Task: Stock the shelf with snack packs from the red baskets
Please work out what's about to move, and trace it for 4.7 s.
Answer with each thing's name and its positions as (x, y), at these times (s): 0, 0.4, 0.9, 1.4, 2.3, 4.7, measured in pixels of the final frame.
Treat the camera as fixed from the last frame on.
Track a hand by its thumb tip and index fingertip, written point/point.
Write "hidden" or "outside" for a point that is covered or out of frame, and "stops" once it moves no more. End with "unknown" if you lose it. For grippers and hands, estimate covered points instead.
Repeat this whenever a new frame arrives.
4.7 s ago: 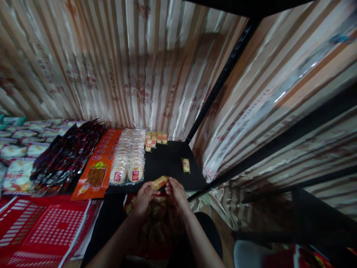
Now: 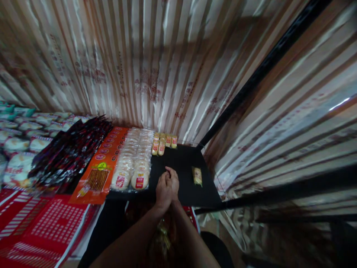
small yellow snack pack with red label: hidden hidden hidden hidden (160, 223) (155, 154)
left hand: (168, 178)/(171, 172) (165, 226)/(167, 214) (139, 223)/(144, 215) (140, 220)/(141, 208) (150, 223)/(163, 211) (170, 174)/(170, 168)
right hand: (168, 175)/(165, 168) (166, 217)/(159, 206) (148, 223)/(142, 210) (152, 220)/(149, 208) (165, 233)/(163, 219) (171, 168)/(169, 162)

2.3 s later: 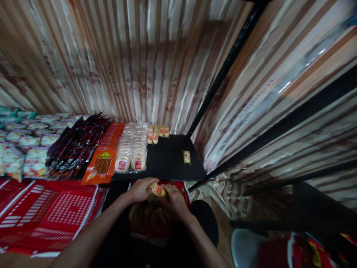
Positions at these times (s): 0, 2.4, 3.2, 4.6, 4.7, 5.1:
small yellow snack pack with red label: (158, 191) (150, 142) stops
small yellow snack pack with red label: (187, 157) (187, 157) (169, 169) (163, 154) (163, 153) (160, 143)
left hand: (149, 190)/(159, 181) (164, 156)/(164, 152) (164, 171)/(163, 161) (160, 162)/(159, 160) (159, 161)/(158, 158) (158, 155)/(158, 150)
right hand: (162, 197)/(160, 188) (164, 152)/(163, 147) (173, 167)/(173, 166) (163, 156)/(165, 155) (163, 155)/(165, 153) (161, 145)/(162, 144)

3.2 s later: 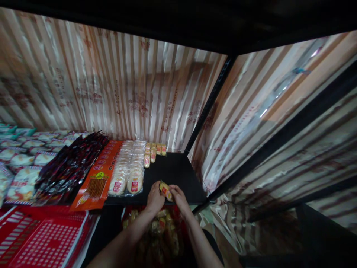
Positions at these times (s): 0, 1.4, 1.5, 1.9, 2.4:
small yellow snack pack with red label: (166, 191) (160, 174) (160, 172) (157, 162) (154, 160)
left hand: (161, 193)/(160, 182) (157, 183)/(155, 180) (156, 182)/(155, 178) (155, 175)/(155, 169) (155, 171)/(156, 166)
right hand: (170, 188)/(170, 187) (160, 177)/(162, 175) (160, 175)/(162, 173) (158, 165)/(159, 163) (156, 163)/(157, 161)

